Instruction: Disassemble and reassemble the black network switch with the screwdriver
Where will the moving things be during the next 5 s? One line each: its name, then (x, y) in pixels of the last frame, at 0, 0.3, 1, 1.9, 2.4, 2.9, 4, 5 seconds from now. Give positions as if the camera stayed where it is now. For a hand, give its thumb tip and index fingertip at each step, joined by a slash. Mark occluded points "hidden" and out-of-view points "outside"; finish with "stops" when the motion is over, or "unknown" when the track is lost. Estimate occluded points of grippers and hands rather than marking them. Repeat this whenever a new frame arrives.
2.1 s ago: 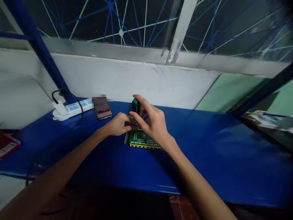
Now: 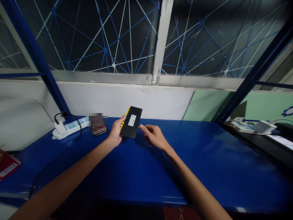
network switch base with circuit board and yellow ports: (131, 122) (144, 124) (157, 119) (143, 129) (142, 130) stops
black network switch cover: (126, 123) (126, 123) (131, 122) (135, 129) stops
left hand: (127, 115)/(132, 118) (136, 115)/(143, 121) (139, 127)/(132, 126) (136, 125)/(140, 123) (138, 126)/(142, 122) (137, 125)/(141, 123) (140, 129)/(141, 123) (138, 128)/(141, 124)
right hand: (141, 125)/(142, 134) (144, 123)/(148, 129) (157, 117)/(159, 123) (145, 125)/(150, 133) (143, 126)/(148, 134) (144, 126)/(148, 134) (143, 126)/(148, 133) (142, 129)/(146, 136)

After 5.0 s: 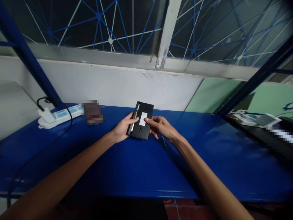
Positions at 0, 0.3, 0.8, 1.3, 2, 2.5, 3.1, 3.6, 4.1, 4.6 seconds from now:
green and black screwdriver: (163, 140) (163, 140) (163, 140) (163, 140) (163, 140) (163, 140) (163, 140) (163, 132) stops
network switch base with circuit board and yellow ports: (142, 120) (142, 120) (142, 120) (143, 121) (145, 119) (145, 123) (127, 113) (126, 119) (128, 125) (121, 135)
black network switch cover: (137, 120) (137, 120) (137, 119) (139, 119) (144, 116) (144, 119) (125, 112) (125, 117) (127, 123) (121, 133)
left hand: (140, 117)/(142, 114) (140, 117)/(143, 113) (141, 118)/(142, 113) (146, 127)/(143, 114) (141, 127)/(149, 110) (141, 130)/(148, 112) (134, 114)/(132, 110) (130, 119)/(137, 118) (128, 127)/(133, 123) (123, 137)/(134, 127)
right hand: (144, 119)/(149, 127) (144, 119)/(148, 126) (143, 119)/(148, 127) (143, 123)/(150, 132) (140, 123)/(142, 122) (137, 130)/(140, 123) (153, 123)/(159, 120) (155, 124)/(158, 121) stops

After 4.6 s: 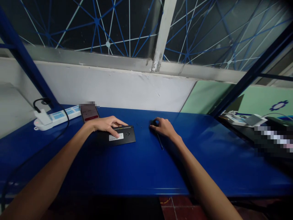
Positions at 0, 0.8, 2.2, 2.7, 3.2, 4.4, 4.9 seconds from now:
green and black screwdriver: (157, 130) (155, 116) (150, 116) (151, 116) (151, 116) stops
black network switch cover: (118, 133) (121, 136) (120, 140) stops
left hand: (119, 137)/(130, 128) (132, 143)/(137, 125) (138, 128)/(138, 129) (137, 126)/(136, 127) (137, 126)/(135, 127) stops
right hand: (151, 126)/(154, 123) (161, 110)/(168, 108) (157, 109)/(164, 109) (158, 108)/(166, 108) (158, 107)/(166, 107) stops

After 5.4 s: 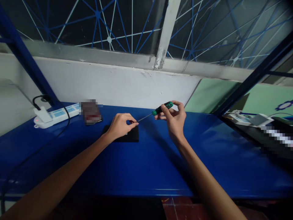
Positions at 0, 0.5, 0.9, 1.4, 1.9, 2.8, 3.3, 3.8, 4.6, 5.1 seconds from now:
green and black screwdriver: (155, 112) (156, 112) (161, 109) (163, 109) (157, 111) (156, 113) (153, 117) (150, 120) (150, 123) (149, 124)
network switch base with circuit board and yellow ports: (122, 136) (122, 136) (122, 134) (118, 124) (119, 126) (120, 127) (120, 130) (117, 132) (115, 129) (115, 130)
black network switch cover: (122, 139) (122, 139) (122, 137) (118, 126) (119, 129) (120, 130) (120, 132) (117, 133) (115, 131) (115, 131)
left hand: (138, 123)/(137, 124) (140, 124)/(139, 122) (136, 145)/(141, 121) (130, 129)/(135, 111) (131, 132)/(137, 112) (133, 133)/(139, 113) (133, 137)/(139, 117) (129, 140)/(137, 121) (132, 140)/(135, 117) (133, 139)/(135, 120)
right hand: (162, 105)/(170, 104) (162, 105)/(170, 104) (170, 101)/(177, 102) (173, 101)/(181, 103) (165, 104)/(174, 105) (163, 105)/(171, 105) (160, 110)/(162, 110) (156, 111)/(157, 117) (153, 121)/(156, 122) (151, 122)/(154, 124)

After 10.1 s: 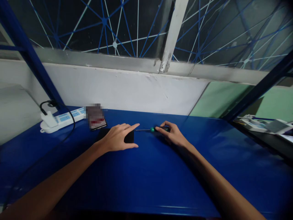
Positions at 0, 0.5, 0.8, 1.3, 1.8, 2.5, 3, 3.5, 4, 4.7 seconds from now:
left hand: (138, 145)/(139, 123) (138, 145)/(139, 124) (137, 145)/(140, 124) (137, 146)/(140, 124) (139, 139)/(139, 129) (136, 133)/(137, 134) (136, 132)/(135, 134) (137, 132)/(135, 134) (134, 142)/(135, 126) (136, 134)/(136, 135)
right hand: (156, 126)/(161, 130) (157, 127)/(161, 130) (160, 122)/(161, 130) (162, 122)/(163, 128) (162, 121)/(164, 128) (160, 122)/(162, 129) (160, 122)/(161, 128) (161, 121)/(162, 128) stops

